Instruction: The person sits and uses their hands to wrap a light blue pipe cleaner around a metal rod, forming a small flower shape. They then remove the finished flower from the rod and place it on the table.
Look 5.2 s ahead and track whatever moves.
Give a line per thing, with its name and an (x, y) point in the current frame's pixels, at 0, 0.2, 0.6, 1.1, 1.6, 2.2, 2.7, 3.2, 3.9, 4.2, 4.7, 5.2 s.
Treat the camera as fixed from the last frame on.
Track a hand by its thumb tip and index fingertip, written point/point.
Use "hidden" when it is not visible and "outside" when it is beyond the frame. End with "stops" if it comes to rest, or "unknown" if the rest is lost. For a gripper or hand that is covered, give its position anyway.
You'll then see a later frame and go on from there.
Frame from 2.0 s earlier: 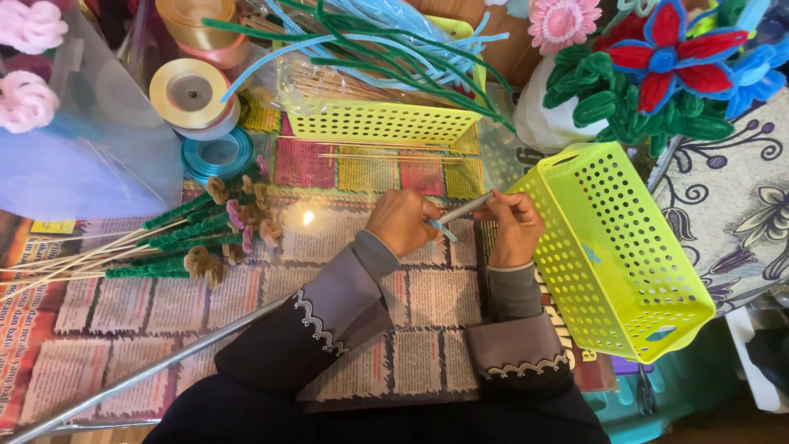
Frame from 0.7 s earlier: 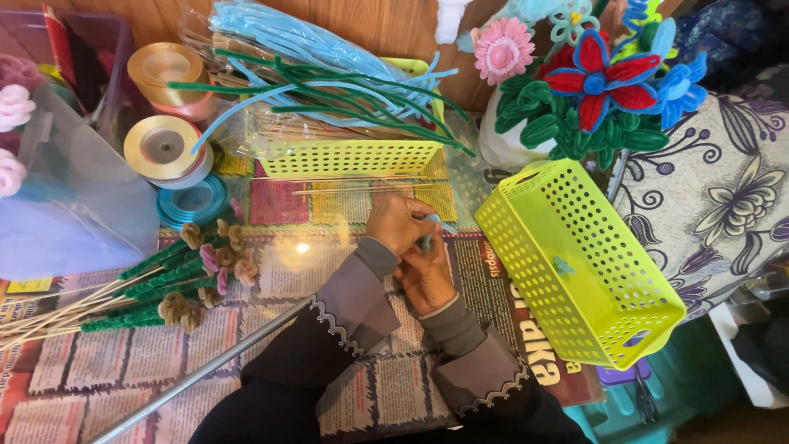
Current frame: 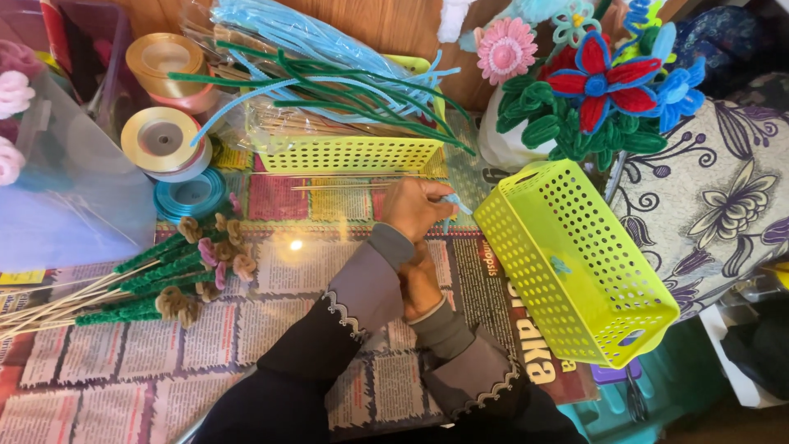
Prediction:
long silver metal rod: (197, 425) (222, 358) (240, 305) stops
coiled light blue pipe cleaner: (452, 203) (444, 210) (390, 233) (383, 244) (386, 253) (382, 251) (378, 242) (388, 268) (388, 265) (391, 266) (393, 256) (392, 251)
left hand: (454, 207)/(449, 191) (443, 216)/(443, 201) (386, 242)/(388, 229) (382, 252)/(384, 239) (382, 265)/(388, 246) (382, 253)/(388, 244) (371, 245)/(375, 233) (377, 271)/(386, 261) (381, 262)/(387, 256) (385, 267)/(390, 259) (389, 257)/(389, 249) (386, 257)/(386, 246)
right hand: (392, 253)/(396, 230) (420, 236)/(421, 227) (434, 236)/(447, 215) (387, 264)/(392, 240) (388, 266)/(390, 243) (384, 268)/(386, 243) (386, 270)/(389, 256) (400, 265)/(395, 257) (402, 264)/(401, 257) (403, 263)/(402, 252) (407, 258)/(407, 253) (396, 264)/(400, 243)

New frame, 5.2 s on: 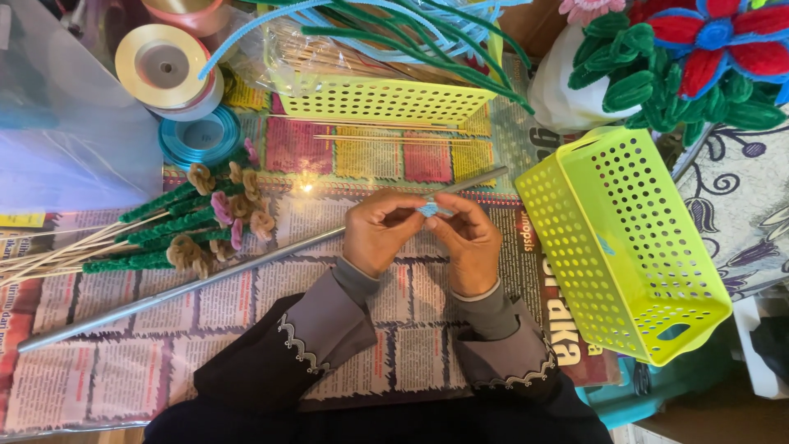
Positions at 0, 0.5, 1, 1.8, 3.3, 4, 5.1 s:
right hand: (430, 224)/(438, 201) (430, 225)/(435, 205) (437, 221)/(438, 209) (437, 222)/(437, 209) (433, 224)/(441, 217) (433, 230)/(440, 225) (436, 217)/(436, 207)

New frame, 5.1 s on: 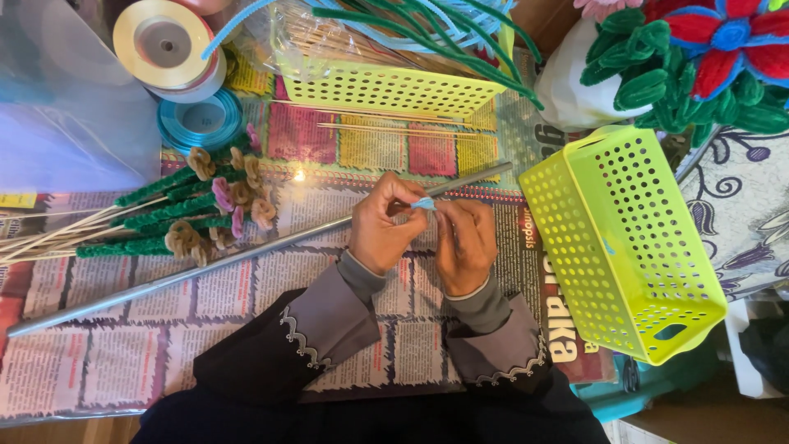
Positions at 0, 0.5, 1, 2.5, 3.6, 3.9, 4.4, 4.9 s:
coiled light blue pipe cleaner: (423, 203) (419, 201) (415, 208) (421, 219) (432, 206) (438, 210) (433, 214) (445, 213)
left hand: (423, 211)/(414, 202) (419, 205)/(403, 198) (411, 208)/(401, 205) (415, 217)/(421, 214) (423, 207)/(423, 206) (422, 211)/(425, 205) (428, 212)/(424, 210) (429, 219)/(429, 211)
right hand: (441, 212)/(442, 202) (429, 216)/(434, 208) (429, 218)/(429, 206) (429, 230)/(430, 224) (432, 220)/(438, 196) (451, 217)/(442, 202) (443, 221)/(439, 206) (464, 214)/(463, 206)

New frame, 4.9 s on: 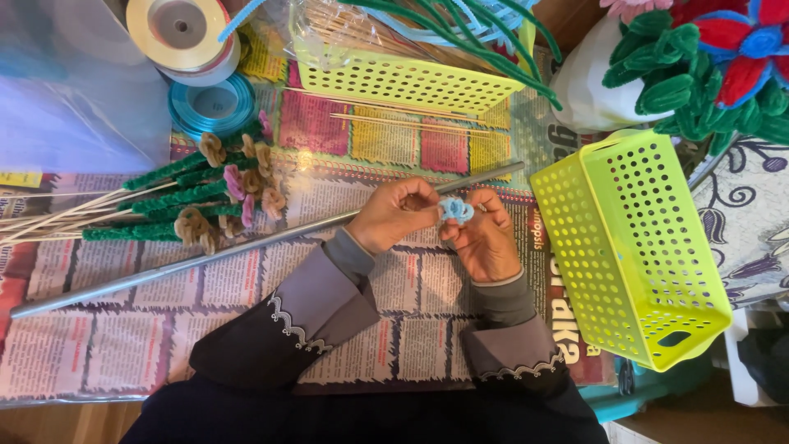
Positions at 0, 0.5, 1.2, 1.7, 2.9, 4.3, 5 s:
coiled light blue pipe cleaner: (455, 210) (446, 213) (443, 201) (444, 210) (430, 203) (425, 211) (436, 216)
left hand: (438, 215)/(438, 207) (438, 220)/(447, 198) (427, 207)/(432, 198) (429, 218)/(429, 216) (426, 203)/(410, 204) (417, 205)/(407, 204) (425, 220)/(426, 214)
right hand: (474, 211)/(473, 203) (460, 215)/(450, 200) (462, 203)/(454, 191) (458, 210)/(446, 208) (433, 215)/(429, 212) (445, 220)/(441, 202) (442, 223)/(437, 226)

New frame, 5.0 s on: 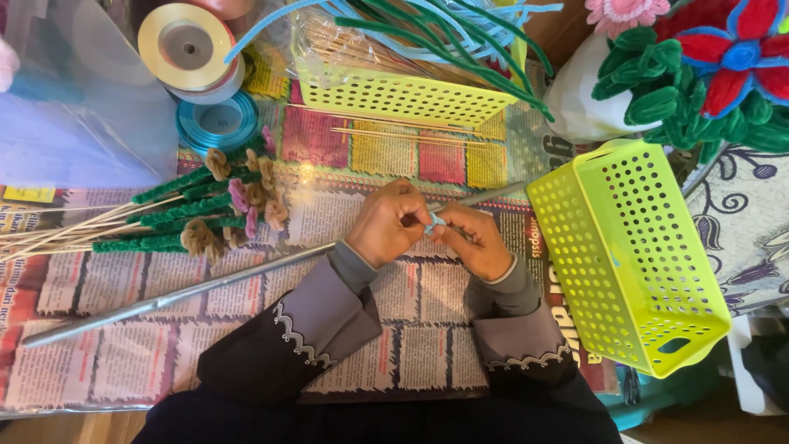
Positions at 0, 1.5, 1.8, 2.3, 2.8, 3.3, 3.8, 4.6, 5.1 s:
coiled light blue pipe cleaner: (433, 222) (433, 224) (449, 210) (448, 211) (450, 212) (441, 220) (447, 234) (449, 236) (441, 215)
left hand: (422, 226)/(423, 220) (430, 228)/(428, 215) (444, 229)/(429, 211) (441, 225)/(433, 211) (445, 223)/(434, 215) (430, 215)/(432, 213) (434, 239)/(439, 230) (440, 235)/(444, 228) (433, 209)/(433, 201)
right hand: (439, 229)/(434, 232) (437, 236)/(433, 226) (453, 216)/(452, 212) (450, 220)/(451, 211) (453, 222)/(451, 216) (454, 222)/(450, 216) (459, 228)/(453, 224) (457, 235)/(456, 226) (452, 225)/(447, 205)

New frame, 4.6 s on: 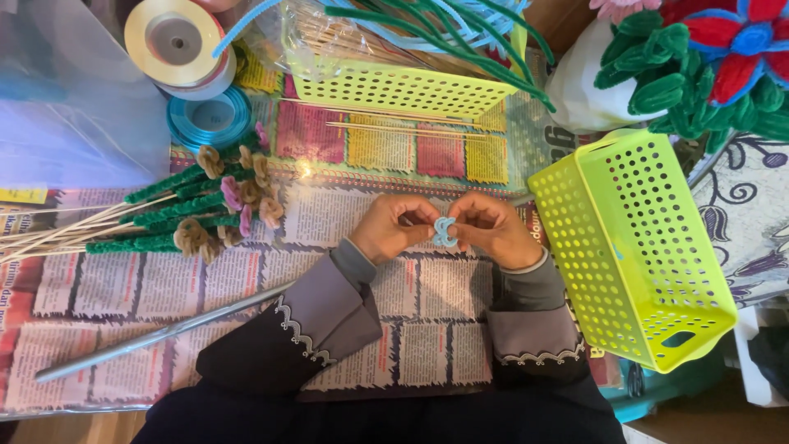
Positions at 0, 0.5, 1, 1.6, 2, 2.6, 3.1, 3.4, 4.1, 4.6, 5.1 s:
coiled light blue pipe cleaner: (444, 232) (435, 211) (440, 208) (430, 225) (424, 214) (432, 207) (443, 215) (447, 218) (448, 222) (438, 222) (433, 216)
left hand: (435, 231)/(438, 224) (427, 205)/(427, 197) (432, 212)/(426, 203) (435, 217)/(428, 215) (423, 203)/(418, 202) (428, 203)/(424, 200) (418, 190)/(430, 202) (437, 225)/(443, 211) (441, 227)/(441, 215) (433, 223)/(436, 213) (430, 219)/(428, 208)
right hand: (452, 231)/(451, 222) (446, 221)/(440, 201) (457, 209)/(450, 205) (445, 219)/(444, 221) (437, 213)/(439, 209) (441, 218)/(443, 206) (456, 217)/(457, 209) (460, 219)/(459, 210) (462, 222)/(460, 214) (448, 217)/(444, 209) (441, 218)/(437, 214)

